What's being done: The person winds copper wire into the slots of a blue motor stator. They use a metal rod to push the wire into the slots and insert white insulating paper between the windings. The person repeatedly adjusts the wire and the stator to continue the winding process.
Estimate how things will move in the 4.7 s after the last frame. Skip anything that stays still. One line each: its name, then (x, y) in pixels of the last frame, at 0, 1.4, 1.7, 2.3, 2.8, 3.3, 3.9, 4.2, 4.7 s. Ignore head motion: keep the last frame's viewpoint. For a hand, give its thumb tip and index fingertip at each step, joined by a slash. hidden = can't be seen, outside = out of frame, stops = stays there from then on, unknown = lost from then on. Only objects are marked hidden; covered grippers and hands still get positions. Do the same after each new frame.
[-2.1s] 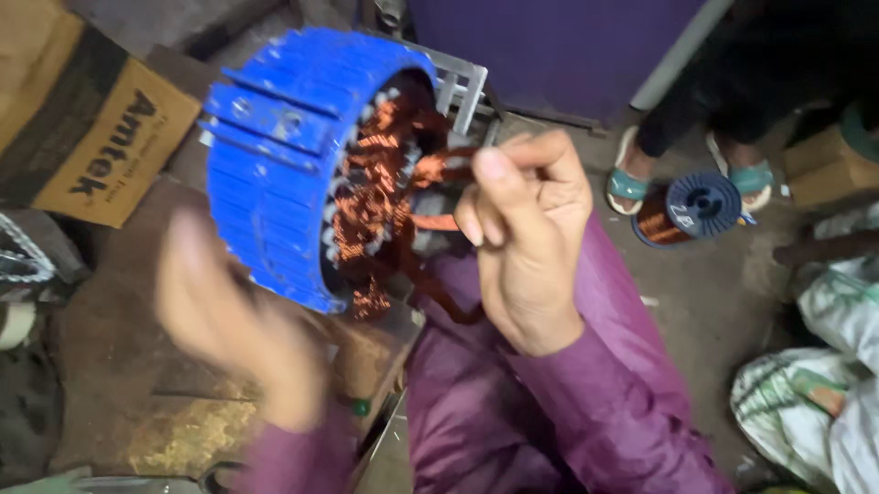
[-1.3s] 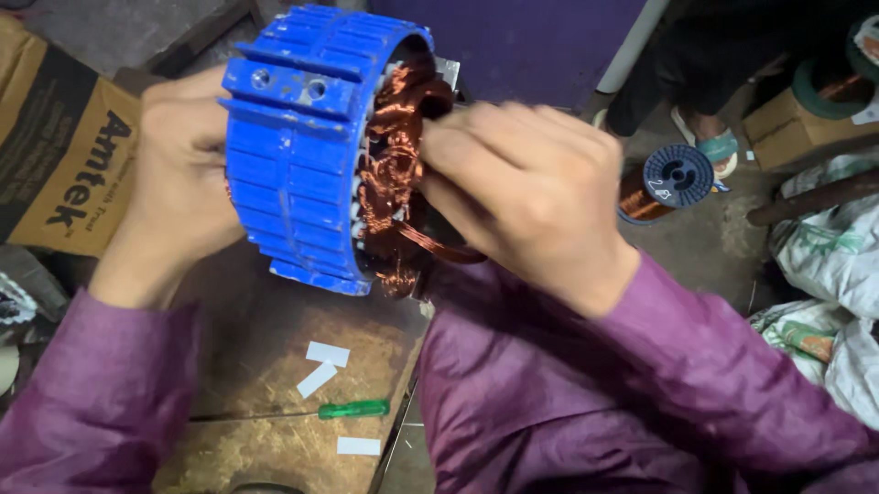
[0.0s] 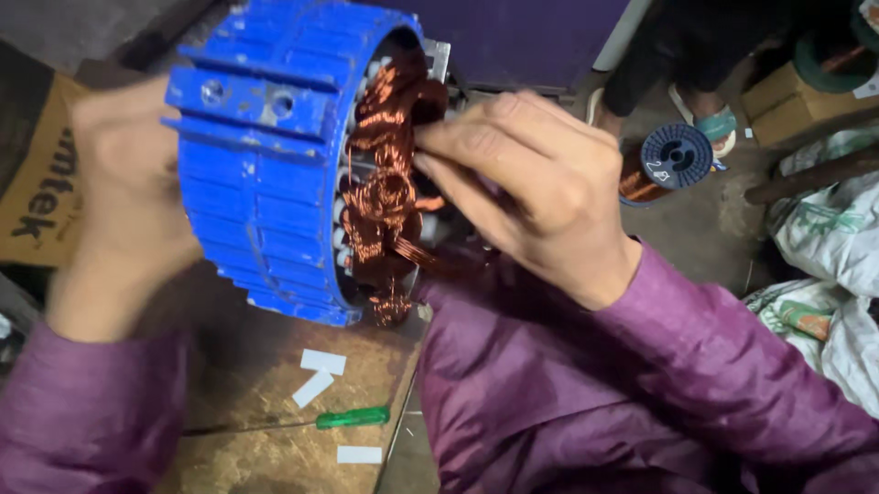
blue motor stator: (295, 158) (278, 145) (287, 165) (289, 180) (295, 182) (275, 186) (252, 195) (252, 195) (310, 161)
copper wire coil: (429, 240) (435, 201) (448, 171) (424, 211) (439, 183) (432, 209) (472, 194) (516, 227) (473, 191)
left hand: (275, 140)/(261, 139) (250, 139)/(239, 130) (267, 180)/(272, 141) (270, 209)/(278, 186) (263, 217)/(280, 184) (238, 230)/(250, 201) (402, 283)/(370, 257) (432, 212)/(396, 196) (374, 242)/(322, 207)
right hand: (431, 149)/(436, 138) (426, 295)/(429, 204) (472, 196)/(459, 155) (408, 232)/(407, 203) (407, 220)/(412, 195) (410, 210)/(419, 198) (550, 275)/(525, 203) (567, 386)/(546, 329) (480, 264)/(483, 216)

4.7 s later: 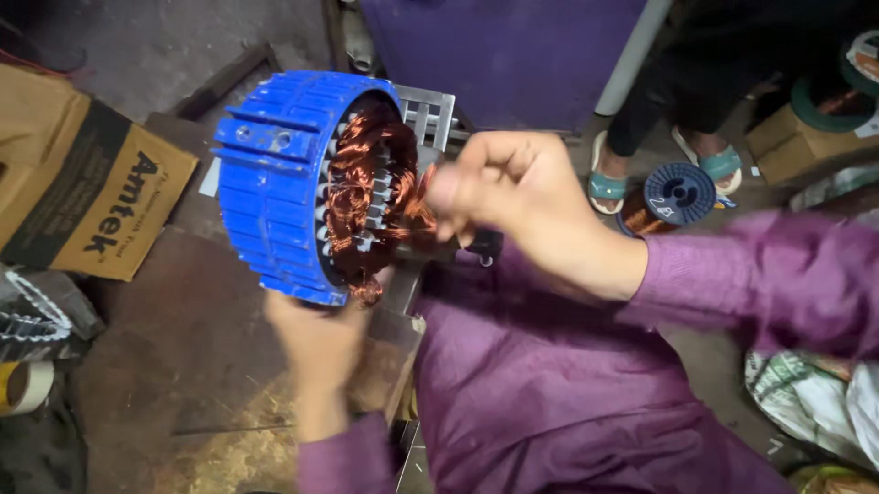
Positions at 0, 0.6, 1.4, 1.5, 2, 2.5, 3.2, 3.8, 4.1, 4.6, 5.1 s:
blue motor stator: (313, 185) (295, 169) (260, 170) (262, 171) (274, 164) (272, 178) (277, 185) (291, 176) (283, 209) stops
copper wire coil: (419, 206) (395, 193) (401, 188) (399, 188) (412, 187) (390, 197) (394, 198) (401, 207) hidden hidden hidden
white insulating paper strip: (352, 457) (352, 457) (352, 457) (352, 457) (352, 457) (352, 457) (352, 457) (352, 457) (352, 457) (395, 432) (485, 390)
left hand: (361, 255)/(318, 224) (284, 154)/(273, 151) (285, 167)/(276, 160) (279, 170)/(269, 163) (274, 182)/(262, 178) (275, 191)/(260, 186) (280, 180)/(257, 187) (285, 179)/(271, 189) (160, 288)/(132, 255) (358, 478)/(341, 453) (457, 415)/(435, 402)
right hand: (424, 265)/(429, 227) (397, 193)/(455, 166) (398, 179)/(408, 167) (407, 182)/(410, 165) (421, 181)/(434, 166) (396, 175)/(402, 165) (389, 180)/(400, 171) (399, 163)/(422, 178) (368, 265)/(394, 264) (380, 442)/(370, 426) (471, 403)/(466, 385)

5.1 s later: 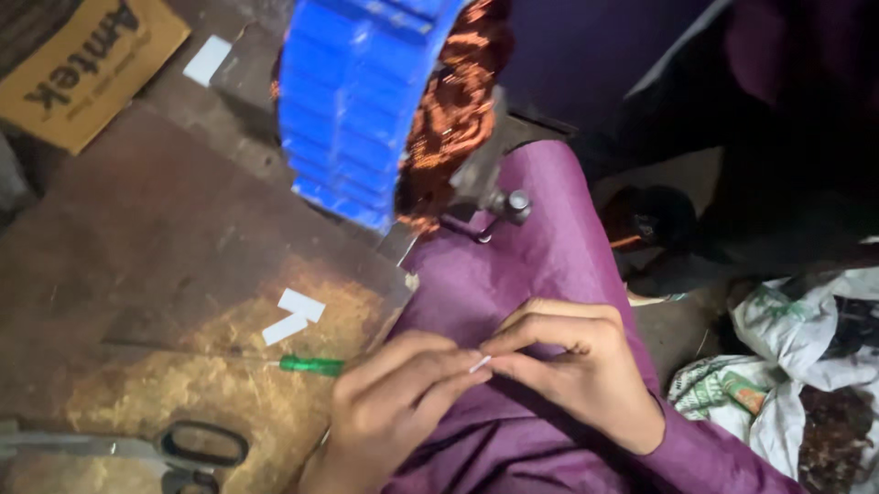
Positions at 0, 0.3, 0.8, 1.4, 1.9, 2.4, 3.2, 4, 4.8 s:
blue motor stator: (378, 103) (378, 103) (394, 92) (388, 87) (377, 75) (371, 89) (324, 80) (370, 67) (390, 98)
copper wire coil: hidden hidden hidden hidden hidden hidden (401, 167) (401, 167) (431, 177)
white insulating paper strip: (479, 364) (527, 232) (512, 127) hidden hidden hidden hidden hidden hidden
left hand: (480, 371)/(467, 351) (450, 285)/(409, 245) (395, 56)/(396, 10) (408, 67)/(392, 45) (391, 38)/(385, 20) (389, 54)/(376, 32) (371, 65)/outside (339, 72)/(344, 15) (374, 64)/(361, 55)
right hand: (491, 364)/(492, 345) (564, 246)/(567, 243) (511, 112)/(524, 104) (502, 101)/(521, 86) (495, 91)/(515, 101) (497, 106)/(512, 101) (480, 101)/(499, 93) (538, 130)/(551, 135) (498, 160)/(482, 113)

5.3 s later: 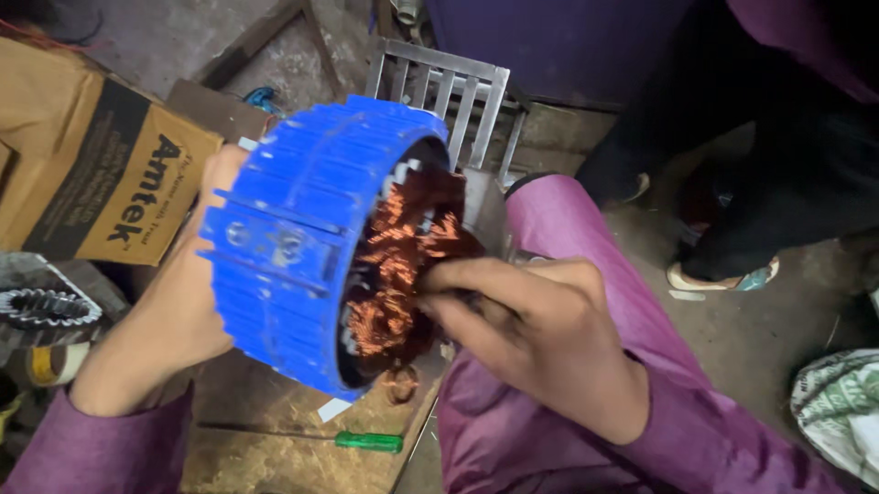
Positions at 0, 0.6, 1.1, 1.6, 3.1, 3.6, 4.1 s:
blue motor stator: (327, 247) (314, 249) (334, 259) (330, 262) (340, 269) (335, 260) (338, 251)
copper wire coil: (446, 247) (412, 235) (436, 223) hidden (441, 295) (435, 288) (440, 267)
left hand: (308, 265)/(294, 194) (267, 287)/(269, 246) (323, 285)/(331, 179) (327, 275)/(353, 211) (318, 273)/(323, 186) (320, 278)/(323, 198) (315, 289)/(312, 230)
right hand: (438, 312)/(439, 279) (435, 336)/(446, 274) (425, 318)/(440, 303) (425, 302)/(445, 286) (431, 314)/(436, 296) (431, 308)/(439, 296) (429, 312)/(455, 313)

